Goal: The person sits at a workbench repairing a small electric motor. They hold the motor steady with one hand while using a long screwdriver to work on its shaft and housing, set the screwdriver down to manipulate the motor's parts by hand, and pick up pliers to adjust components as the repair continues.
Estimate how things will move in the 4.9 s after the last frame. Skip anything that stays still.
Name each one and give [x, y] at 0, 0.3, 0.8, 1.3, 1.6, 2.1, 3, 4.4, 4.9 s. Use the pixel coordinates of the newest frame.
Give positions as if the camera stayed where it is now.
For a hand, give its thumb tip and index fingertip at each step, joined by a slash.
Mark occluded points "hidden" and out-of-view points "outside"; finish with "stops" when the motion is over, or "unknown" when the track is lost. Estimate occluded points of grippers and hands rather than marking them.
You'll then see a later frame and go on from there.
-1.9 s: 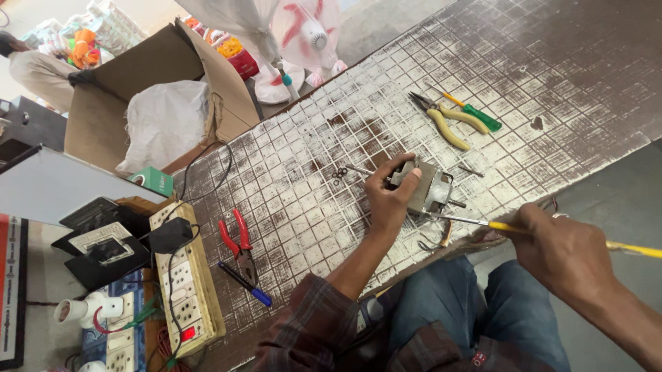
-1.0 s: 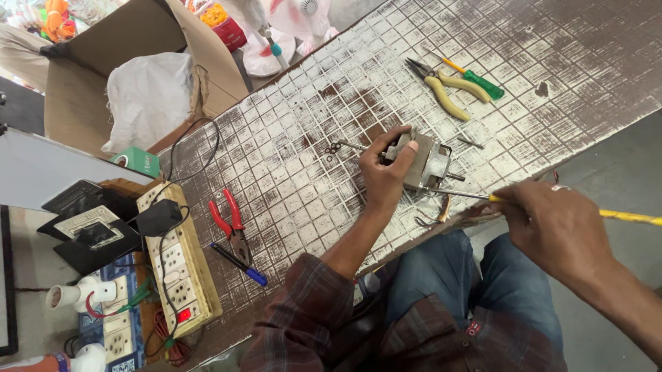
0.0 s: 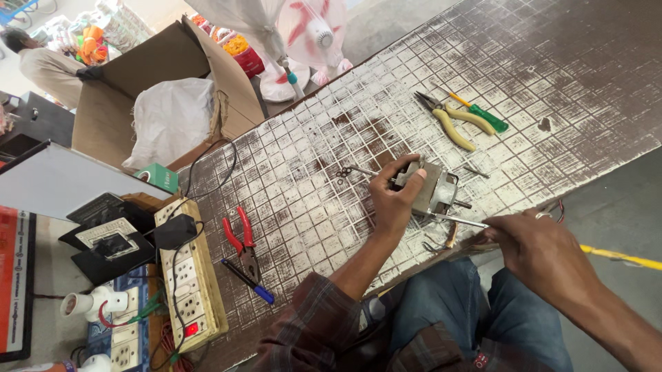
long yellow screwdriver with green handle: [590, 250] [594, 245] [586, 245] [600, 138] [573, 97] [548, 93] stops
short yellow screwdriver with green handle: [471, 107] [471, 107] [471, 107] [471, 107] [471, 107] [471, 107] [471, 107] [494, 254] [493, 252]
right hand: [490, 233]/[488, 221] [496, 232]/[492, 222] [496, 229]/[497, 232] [529, 101]/[531, 94] [484, 93]/[488, 86] [457, 228]/[453, 212] [404, 279]/[396, 268] [510, 274]/[512, 257] [513, 263]/[503, 261]

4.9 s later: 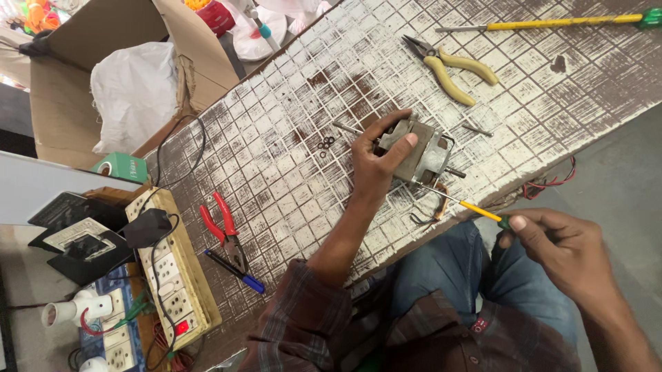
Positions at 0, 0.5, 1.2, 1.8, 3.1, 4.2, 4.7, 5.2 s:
short yellow screwdriver with green handle: [496, 218] [498, 216] [505, 216] [497, 203] [508, 213] stops
right hand: [516, 221]/[505, 219] [521, 217]/[509, 230] [513, 234]/[514, 203] [513, 210]/[512, 198] [512, 227]/[514, 200] [513, 227]/[523, 200] [514, 224]/[515, 188] [511, 215]/[520, 199]

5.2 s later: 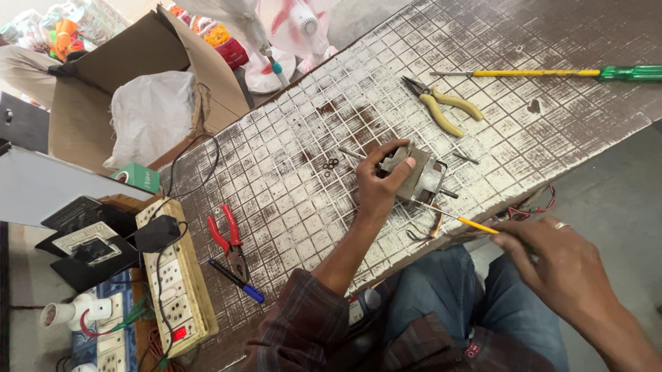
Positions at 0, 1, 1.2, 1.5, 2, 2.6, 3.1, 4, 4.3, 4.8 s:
short yellow screwdriver with green handle: [494, 232] [443, 229] [450, 232] [462, 223] [519, 194] [502, 150] [465, 189] [478, 191] [518, 145] [483, 141]
long metal screw: [423, 205] [421, 204] [420, 204] [426, 206] [481, 192] [470, 149] stops
right hand: [500, 242]/[508, 227] [434, 213]/[434, 196] [436, 214]/[438, 199] [438, 216]/[438, 206] [487, 190]/[493, 182] [479, 158]/[489, 140] [435, 199]/[449, 173] [446, 194]/[464, 161] [520, 162]/[516, 135] [490, 151]/[495, 132]

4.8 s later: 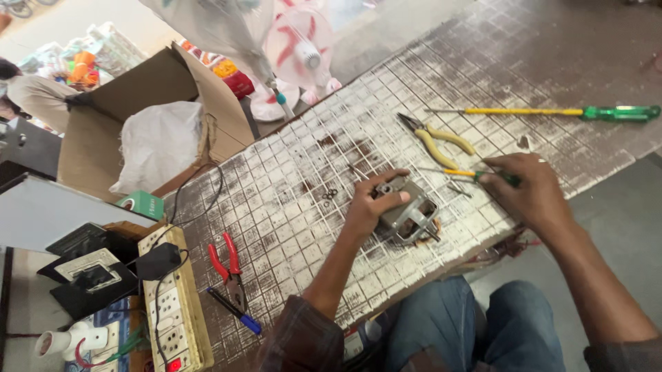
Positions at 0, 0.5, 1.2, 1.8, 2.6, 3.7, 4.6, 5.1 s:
long yellow screwdriver with green handle: [534, 112] [534, 110] [561, 321] [518, 301] [521, 297] [525, 291] [538, 285] [533, 292]
small grey electric motor: [404, 209] [408, 205] [396, 210] [391, 213] [392, 213] [397, 211] [402, 210] [395, 211]
left hand: [404, 199]/[407, 174] [408, 196]/[413, 171] [394, 200]/[398, 175] [388, 202]/[394, 174] [390, 202]/[395, 176] [396, 199]/[402, 178] [400, 199]/[407, 178] [393, 200]/[401, 178]
right hand: [486, 182]/[490, 163] [591, 117]/[603, 115] [607, 356]/[623, 365] [573, 369]/[583, 358] [577, 367]/[585, 353] [583, 335]/[567, 333] [576, 322]/[597, 297] [575, 341]/[591, 321]

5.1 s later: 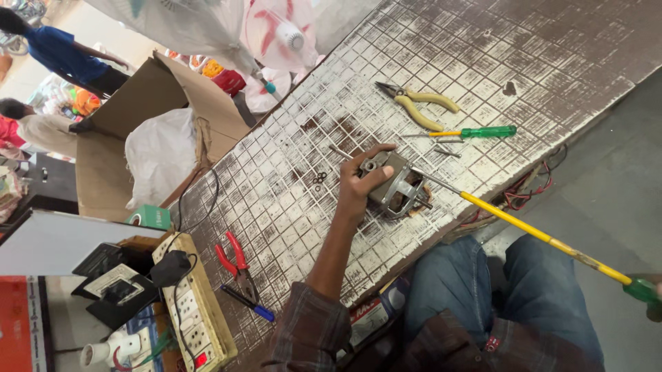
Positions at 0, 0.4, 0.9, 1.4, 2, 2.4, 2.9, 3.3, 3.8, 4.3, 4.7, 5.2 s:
long yellow screwdriver with green handle: [550, 241] [546, 240] [550, 230] [552, 222] [554, 231] [557, 228] [561, 228] [563, 224] [551, 235] [549, 243] [551, 234] [553, 235]
right hand: [602, 282]/[618, 260] [607, 281]/[616, 268] [612, 254]/[614, 268] [618, 271]/[631, 242] [622, 283]/[637, 264] [623, 277]/[639, 257] [617, 287]/[639, 255] [630, 269]/[642, 246] [629, 297]/[637, 250] [624, 289]/[627, 274] [625, 279]/[622, 271] [621, 290]/[636, 251]

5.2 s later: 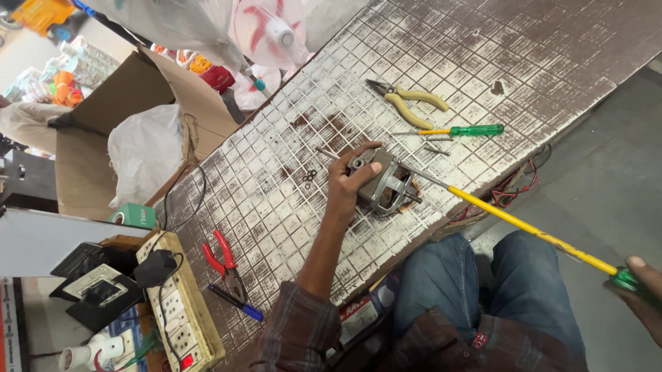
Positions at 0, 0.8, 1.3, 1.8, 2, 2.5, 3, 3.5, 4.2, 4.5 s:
long yellow screwdriver with green handle: [538, 232] [535, 232] [543, 228] [543, 229] [546, 226] [542, 233] [545, 231] [551, 224] [546, 233] [547, 228]
right hand: [602, 285]/[616, 247] [605, 276]/[609, 264] [608, 274]/[618, 257] [615, 273]/[616, 253] [612, 277]/[625, 238] [614, 276]/[615, 266] [614, 278]/[626, 263] [613, 283]/[630, 251] [611, 272]/[604, 249] [599, 267]/[607, 253]

